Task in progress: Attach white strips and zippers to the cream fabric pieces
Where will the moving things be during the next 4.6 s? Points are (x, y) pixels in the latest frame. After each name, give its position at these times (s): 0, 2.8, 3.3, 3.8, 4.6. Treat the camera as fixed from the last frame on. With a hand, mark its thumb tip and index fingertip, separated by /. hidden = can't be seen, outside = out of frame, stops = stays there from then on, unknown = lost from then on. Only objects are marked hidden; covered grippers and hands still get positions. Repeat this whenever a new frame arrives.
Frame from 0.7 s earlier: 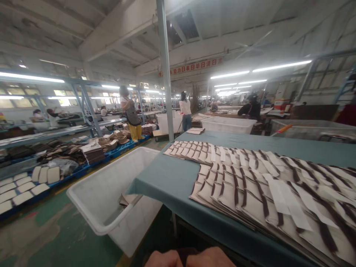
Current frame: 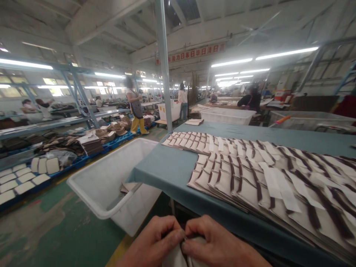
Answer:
cream fabric piece with brown zipper and lining: (179, 258) hidden hidden (207, 259) outside

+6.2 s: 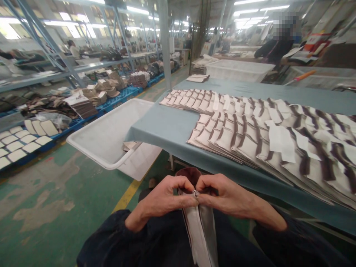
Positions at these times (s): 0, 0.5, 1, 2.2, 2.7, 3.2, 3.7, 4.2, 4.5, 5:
cream fabric piece with brown zipper and lining: (199, 222) (195, 222) (194, 226) (191, 227) (189, 228) (192, 228) (192, 227) (196, 228) (196, 227) (192, 223)
left hand: (198, 202)/(192, 200) (194, 196)/(192, 199) (192, 199)/(191, 203) (182, 195)/(184, 201) (185, 195)/(185, 200) (191, 194)/(189, 200) (200, 200)/(188, 204) (195, 203)/(188, 206) (189, 202)/(189, 205) (186, 186)/(177, 199)
right hand: (193, 200)/(201, 201) (193, 197)/(199, 200) (195, 194)/(201, 201) (191, 193)/(193, 199) (186, 196)/(198, 200) (187, 196)/(203, 198) (194, 197)/(199, 203) (195, 198)/(199, 199) (197, 197)/(199, 196) (187, 189)/(186, 180)

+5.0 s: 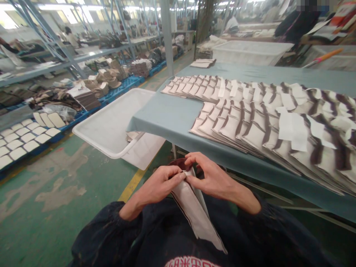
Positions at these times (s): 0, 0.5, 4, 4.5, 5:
cream fabric piece with brown zipper and lining: (192, 208) (179, 186) hidden hidden (183, 191)
white strip: (285, 125) (285, 125) (288, 110) (281, 121) (190, 181)
left hand: (187, 174)/(178, 186) (177, 170)/(176, 182) unknown
right hand: (188, 177)/(187, 168) (184, 177)/(184, 180) (288, 87)/(290, 93) (258, 123)/(258, 134) (181, 174)/(189, 183)

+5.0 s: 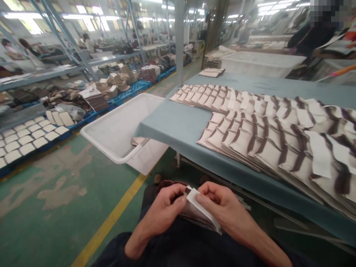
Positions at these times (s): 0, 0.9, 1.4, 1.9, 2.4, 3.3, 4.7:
cream fabric piece with brown zipper and lining: (192, 214) (187, 219) (188, 221) (191, 224) (192, 225) (194, 232) (192, 231)
white strip: (202, 208) (199, 212) (197, 215) (202, 220) (203, 224) (208, 239) (205, 235)
left hand: (188, 197)/(192, 201) (182, 202)/(189, 208) (186, 203)/(187, 208) (186, 205)/(188, 210) (185, 208)/(187, 216) (189, 210)/(197, 215) (186, 209)/(188, 209)
right hand: (191, 194)/(198, 203) (187, 199)/(196, 207) (188, 198)/(197, 208) (185, 202)/(196, 205) (184, 207)/(197, 207) (198, 208)/(188, 197) (193, 209)/(197, 211)

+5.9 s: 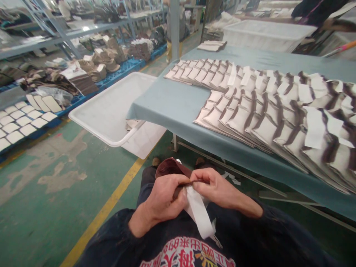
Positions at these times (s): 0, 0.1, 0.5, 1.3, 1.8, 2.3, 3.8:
cream fabric piece with brown zipper and lining: (185, 197) (185, 197) (188, 200) (183, 209) (184, 211) (183, 184) (193, 192)
white strip: (199, 211) (199, 213) (199, 218) (195, 232) (201, 236) (204, 244) (187, 223)
left hand: (182, 189)/(189, 185) (180, 190)/(187, 183) (188, 186)/(184, 197) (189, 193)/(173, 203) (195, 200)/(178, 214) (189, 208)/(183, 220) (177, 182)/(159, 192)
right hand: (194, 189)/(195, 192) (196, 190)/(195, 193) (196, 190)/(193, 194) (198, 198)/(192, 203) (202, 198)/(195, 204) (200, 204)/(198, 213) (188, 156)/(196, 168)

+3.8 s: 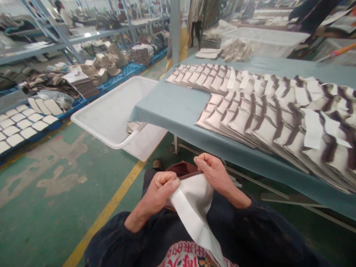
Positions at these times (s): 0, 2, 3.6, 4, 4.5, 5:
cream fabric piece with brown zipper and lining: (195, 194) (128, 120) stops
cream fabric piece with brown edge: hidden hidden (178, 182) (197, 186) (203, 191) (205, 197)
left hand: (182, 181)/(164, 192) (174, 104)/(169, 105) (159, 158)/(163, 160) (174, 172)/(180, 167) (190, 181)/(193, 178) (185, 178)/(186, 182)

